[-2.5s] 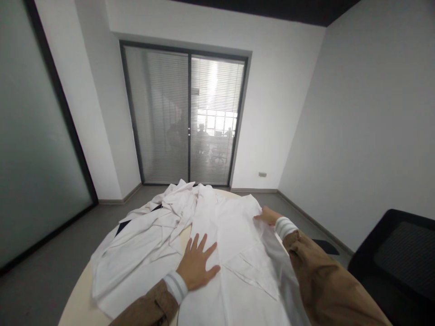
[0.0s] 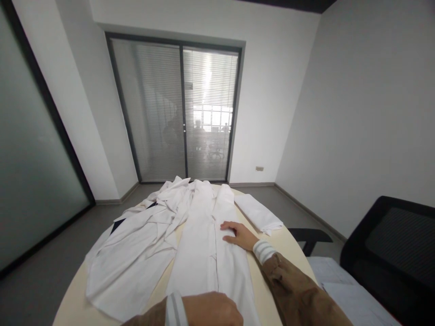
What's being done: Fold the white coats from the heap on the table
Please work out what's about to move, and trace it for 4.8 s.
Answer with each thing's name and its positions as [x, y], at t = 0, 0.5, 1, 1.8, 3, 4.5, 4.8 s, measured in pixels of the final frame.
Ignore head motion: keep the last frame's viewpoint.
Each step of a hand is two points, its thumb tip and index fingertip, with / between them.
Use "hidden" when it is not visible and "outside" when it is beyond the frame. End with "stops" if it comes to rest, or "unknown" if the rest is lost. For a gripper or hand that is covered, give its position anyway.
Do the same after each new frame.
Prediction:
white coat: [212, 254] [212, 254] [214, 254] [213, 244] [212, 233] [214, 248] [214, 248]
right hand: [224, 238]/[222, 229] [237, 223]/[235, 221] [224, 236]/[221, 227] [231, 210]/[227, 207] [232, 191]/[231, 188] [218, 230]/[214, 231] [217, 226]/[214, 228]

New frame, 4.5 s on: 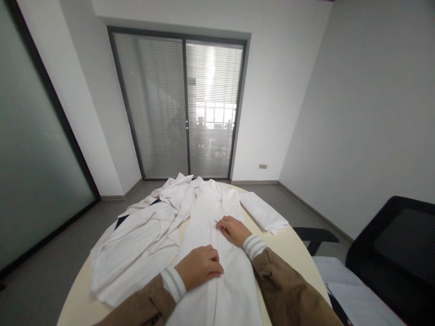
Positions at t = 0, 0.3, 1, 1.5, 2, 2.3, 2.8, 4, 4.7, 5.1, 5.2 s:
white coat: [217, 246] [217, 246] [214, 245] [214, 245] [212, 248] [214, 245] [213, 243] [214, 239] [215, 259] [216, 267] [219, 261]
left hand: [221, 275]/[222, 274] [219, 268]/[220, 271] [224, 303]/[226, 272] [224, 315]/[241, 285] outside [219, 268]/[227, 261] [193, 209]/[194, 203] [202, 193]/[202, 192] [180, 228]/[184, 230] [197, 232]/[195, 234] [201, 226]/[202, 225]
right hand: [221, 228]/[217, 228] [220, 224]/[217, 226] [215, 241]/[212, 225] [219, 236]/[212, 224] [219, 235]/[212, 224] [218, 237]/[212, 223] [236, 212]/[239, 204] [233, 197]/[232, 198] unknown

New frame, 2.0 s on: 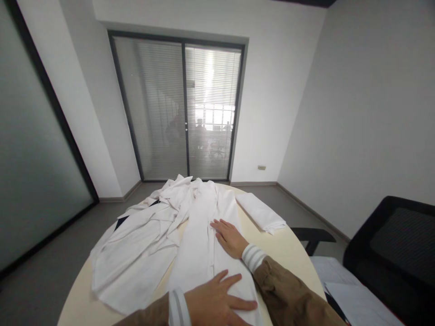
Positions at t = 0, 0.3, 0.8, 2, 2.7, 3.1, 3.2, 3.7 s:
white coat: [211, 248] [213, 245] [212, 243] [213, 240] [214, 258] [215, 266] [218, 261] [222, 266]
left hand: outside [218, 267]/[226, 260] [192, 210]/[193, 204] [201, 194]/[201, 193] [179, 229]/[184, 231] [196, 233]/[195, 234] [200, 227]/[201, 225] [195, 240]/[193, 250]
right hand: [218, 235]/[211, 224] [217, 238]/[211, 224] [235, 213]/[238, 205] [231, 198]/[231, 199] unknown

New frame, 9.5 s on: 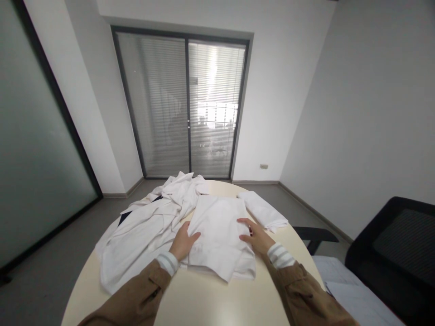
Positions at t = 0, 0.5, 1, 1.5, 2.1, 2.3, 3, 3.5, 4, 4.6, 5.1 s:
white coat: [219, 235] [218, 236] [219, 237] [219, 237] [220, 242] [219, 244] [220, 239] stops
left hand: [201, 233]/[197, 224] [203, 231]/[203, 229] [204, 235]/[202, 230] [204, 236]/[203, 233] [203, 245]/[205, 238] [202, 255]/[202, 228] [201, 241]/[201, 230] [202, 243]/[200, 226] [199, 232]/[195, 221] [195, 242]/[201, 240] [200, 261]/[202, 259]
right hand: [241, 238]/[238, 221] [239, 239]/[238, 231] [246, 259]/[247, 248] [242, 253]/[256, 255] [247, 253]/[243, 239] [248, 264]/[238, 240] [243, 245]/[240, 231] [238, 247]/[236, 236] [236, 245]/[235, 235] [240, 251]/[236, 249] [235, 272]/[234, 266]

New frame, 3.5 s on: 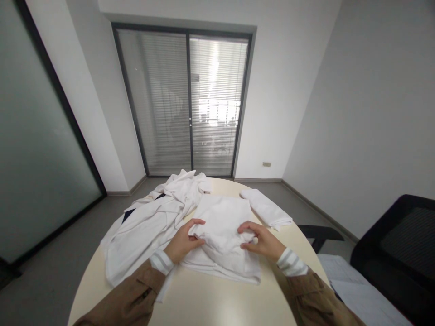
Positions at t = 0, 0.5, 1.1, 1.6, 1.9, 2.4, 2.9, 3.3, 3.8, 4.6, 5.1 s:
white coat: [223, 237] [222, 236] [223, 235] [223, 238] [223, 239] [221, 232] [222, 232] [223, 235] [223, 237] [223, 247] [224, 252]
left hand: [206, 241]/[204, 224] [202, 230]/[199, 219] [198, 239]/[205, 238] [203, 258]/[206, 256] [208, 270]/[209, 257] [206, 251]/[209, 248] [208, 262]/[209, 254] [209, 263]/[212, 261] [209, 261]/[220, 243] [214, 255]/[216, 245] [214, 266]/[221, 237]
right hand: [242, 245]/[240, 234] [240, 244]/[240, 233] [244, 249]/[240, 247] [239, 270]/[238, 264] [236, 276]/[236, 263] [233, 259]/[226, 245] [236, 265]/[228, 259] [236, 270]/[229, 265] [236, 272]/[225, 239] [225, 265]/[216, 234] [222, 215]/[225, 204]

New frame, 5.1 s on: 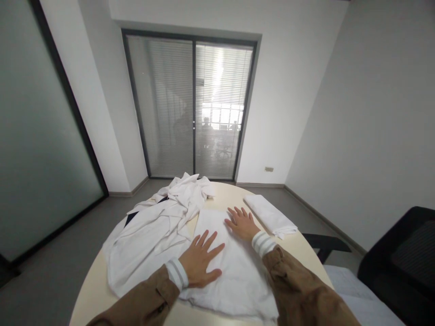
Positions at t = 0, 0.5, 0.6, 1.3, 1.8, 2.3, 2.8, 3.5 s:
white coat: [228, 261] [227, 274] [228, 274] [226, 276] [225, 274] [225, 273] [225, 260] [226, 245]
left hand: [217, 275]/[225, 245] [225, 243]/[225, 227] [224, 239]/[224, 224] [210, 229]/[204, 218] [200, 220]/[199, 216] [202, 216]/[200, 213] [200, 208]/[199, 206] [201, 229]/[205, 217]
right hand: [226, 221]/[229, 210] [224, 235]/[226, 220] [226, 233]/[227, 220] [231, 227]/[241, 218] [241, 225]/[244, 214] [242, 222]/[244, 215] [242, 221]/[239, 213] [244, 229]/[242, 213]

